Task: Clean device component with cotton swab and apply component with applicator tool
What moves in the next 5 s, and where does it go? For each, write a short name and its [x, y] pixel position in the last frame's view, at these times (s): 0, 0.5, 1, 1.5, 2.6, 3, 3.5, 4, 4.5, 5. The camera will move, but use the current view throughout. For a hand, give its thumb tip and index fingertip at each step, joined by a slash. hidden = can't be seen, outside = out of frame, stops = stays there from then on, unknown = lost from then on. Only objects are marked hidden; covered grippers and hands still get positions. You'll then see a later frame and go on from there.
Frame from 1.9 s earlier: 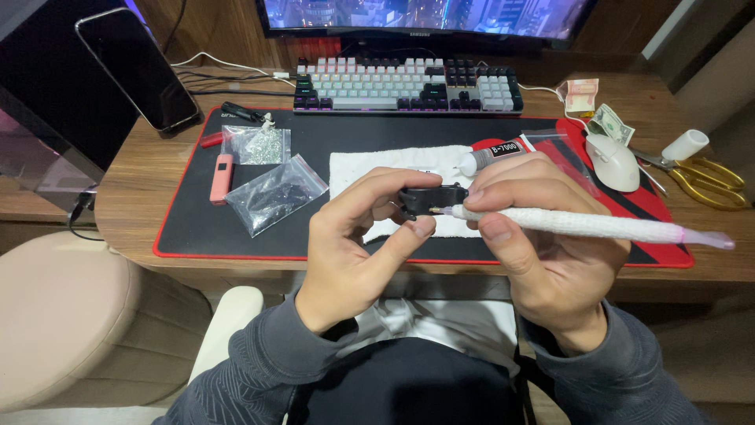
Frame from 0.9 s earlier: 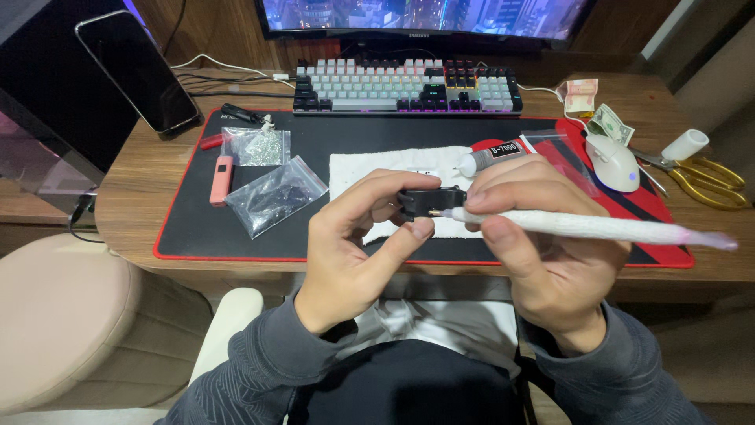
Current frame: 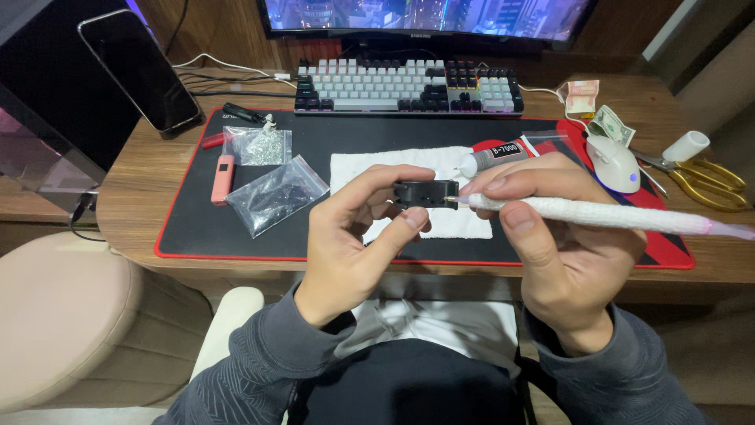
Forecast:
black plastic clip component: [425, 194] [426, 196] [397, 171] [361, 172] [439, 222] [459, 251] [461, 258] stops
white applicator pen with pink tip: [608, 214] [628, 176] [499, 184] [506, 220] [494, 230] stops
wooden cotton swab: hidden hidden hidden hidden [523, 187] [537, 222] [521, 215] [514, 216] stops
left hand: [422, 211]/[428, 179] [422, 212]/[428, 181] [391, 189]/[395, 155] [361, 182]/[361, 162] [430, 238]/[442, 200] [447, 267]/[465, 218] [445, 274]/[466, 218] stops
right hand: [512, 200]/[497, 191] [548, 154]/[540, 144] [500, 176]/[487, 161] [510, 200]/[496, 195] [514, 184]/[512, 186] [524, 224]/[528, 217] [518, 216]/[517, 218] [511, 219]/[506, 213] stops

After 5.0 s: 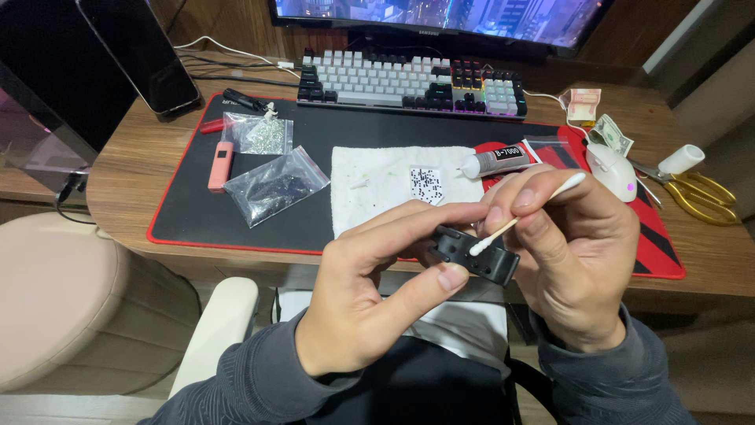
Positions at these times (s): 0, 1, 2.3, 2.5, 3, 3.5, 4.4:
wooden cotton swab: [527, 214] [537, 214] [528, 220] [527, 221] [525, 224] [642, 254] [583, 267]
left hand: [459, 270]/[481, 214] [457, 265]/[478, 209] [459, 267]/[476, 213] [459, 266]/[474, 214] [459, 265]/[477, 214] [472, 269]/[479, 227] [468, 273]/[458, 228]
right hand: [526, 217]/[522, 213] [540, 219]/[537, 214] [524, 219]/[525, 222] [525, 220]/[521, 223] [522, 223]/[517, 226] [651, 253]/[641, 233] [576, 264]/[576, 251]

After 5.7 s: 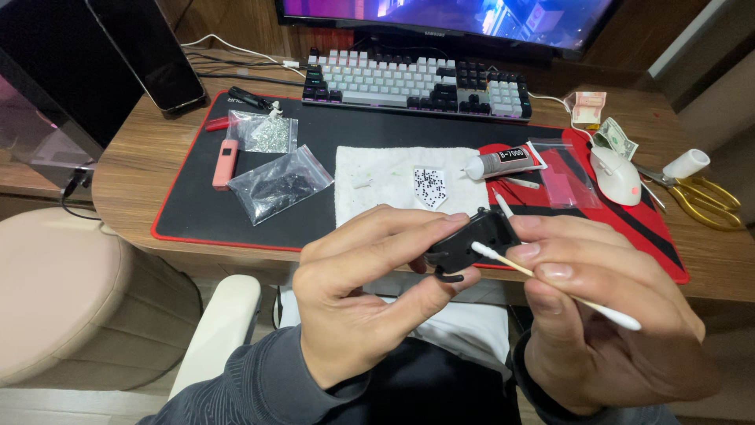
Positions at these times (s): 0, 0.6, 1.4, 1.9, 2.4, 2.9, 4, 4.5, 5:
black plastic clip component: [472, 244] [474, 248] [474, 248] [473, 247] [476, 250] [474, 248] [436, 206] [376, 199] [374, 195]
wooden cotton swab: [556, 286] [566, 295] [568, 293] [561, 290] [571, 301] [565, 291] [598, 162] [475, 180] [467, 185]
left hand: [470, 273]/[459, 226] [473, 276]/[460, 227] [475, 278]/[462, 229] [471, 276]/[458, 228] [474, 279]/[459, 233] [471, 278]/[460, 229] [434, 224]/[440, 194] [364, 198]/[378, 171] [365, 201]/[372, 179]
right hand: [544, 282]/[560, 268] [565, 291]/[571, 280] [567, 293]/[576, 276] [553, 286]/[565, 276] [575, 297]/[582, 288] [556, 291]/[576, 276] [589, 142]/[601, 161] [461, 178]/[460, 174] [456, 197]/[454, 192]

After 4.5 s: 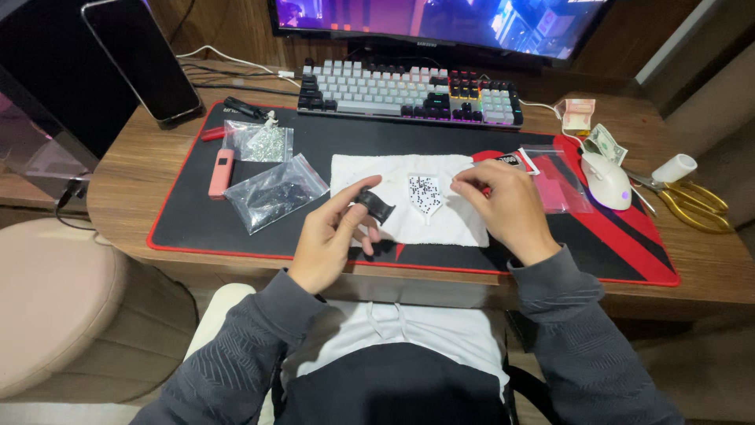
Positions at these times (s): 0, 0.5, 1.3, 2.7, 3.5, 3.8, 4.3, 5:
black plastic clip component: [373, 205] [370, 202] [374, 206] [353, 208] stops
wooden cotton swab: [470, 185] [462, 191] [511, 188] hidden hidden hidden hidden hidden
left hand: [361, 205]/[374, 178] [361, 208]/[368, 186] [365, 210]/[371, 190] [354, 223]/[349, 202] [346, 216]/[338, 199] stops
right hand: [456, 184]/[455, 180] [451, 203]/[449, 198] [506, 195]/[504, 186] [478, 206]/[474, 194] [423, 230]/[417, 151] [416, 213]/[424, 136] [416, 221]/[418, 143] [420, 223]/[422, 148]

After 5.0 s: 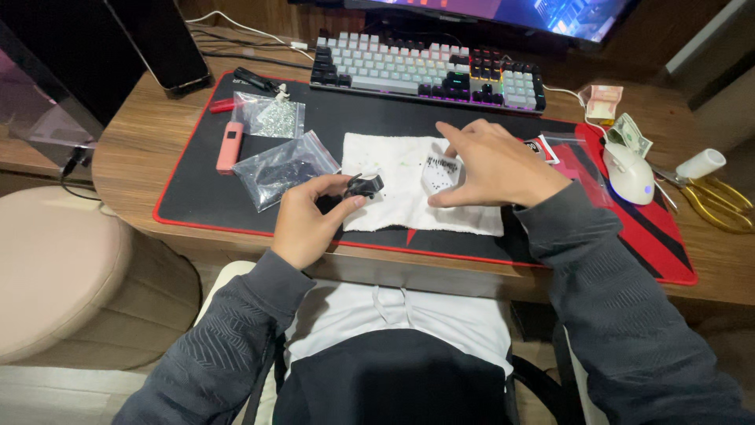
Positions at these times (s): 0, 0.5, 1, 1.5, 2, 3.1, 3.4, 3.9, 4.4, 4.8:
right hand: [436, 209]/[441, 131] [446, 217]/[453, 133] [445, 221]/[445, 182] [436, 213]/[446, 180] [434, 219]/[445, 193] [427, 211]/[450, 187] [429, 202]/[450, 177] [429, 210]/[442, 144] [431, 206]/[451, 128] [427, 211]/[444, 127]

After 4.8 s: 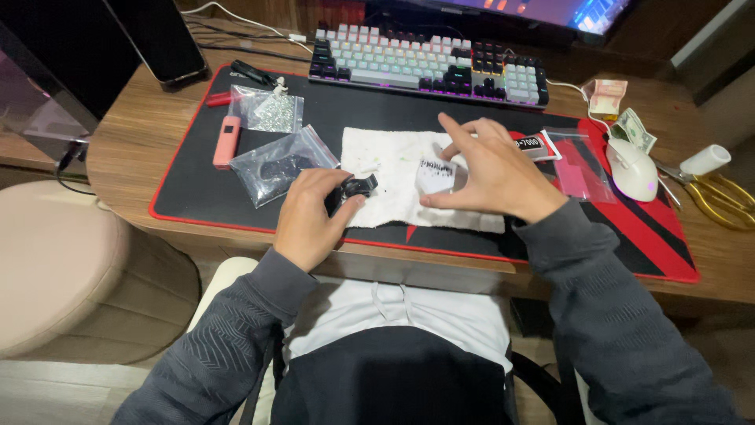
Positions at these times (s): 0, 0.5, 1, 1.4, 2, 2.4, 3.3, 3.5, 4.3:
zip bag of silver rhinestones: [269, 111] [269, 111] [269, 111] [269, 111] [269, 111] [286, 113] [436, 90] [464, 148] [409, 127]
left hand: [360, 198]/[352, 182] [360, 199]/[351, 183] [360, 199]/[351, 183] [361, 199]/[352, 182] [338, 201]/[353, 179] [282, 118]/[287, 99] [427, 66]/[423, 63] [467, 126]/[465, 129] [422, 89]/[422, 93]
right hand: [426, 206]/[443, 121] [430, 203]/[443, 123] [414, 206]/[433, 171] [419, 197]/[439, 167] [427, 184]/[447, 160] [452, 163]/[452, 158] [499, 109]/[499, 96] [494, 130]/[483, 115] [478, 186]/[479, 184]

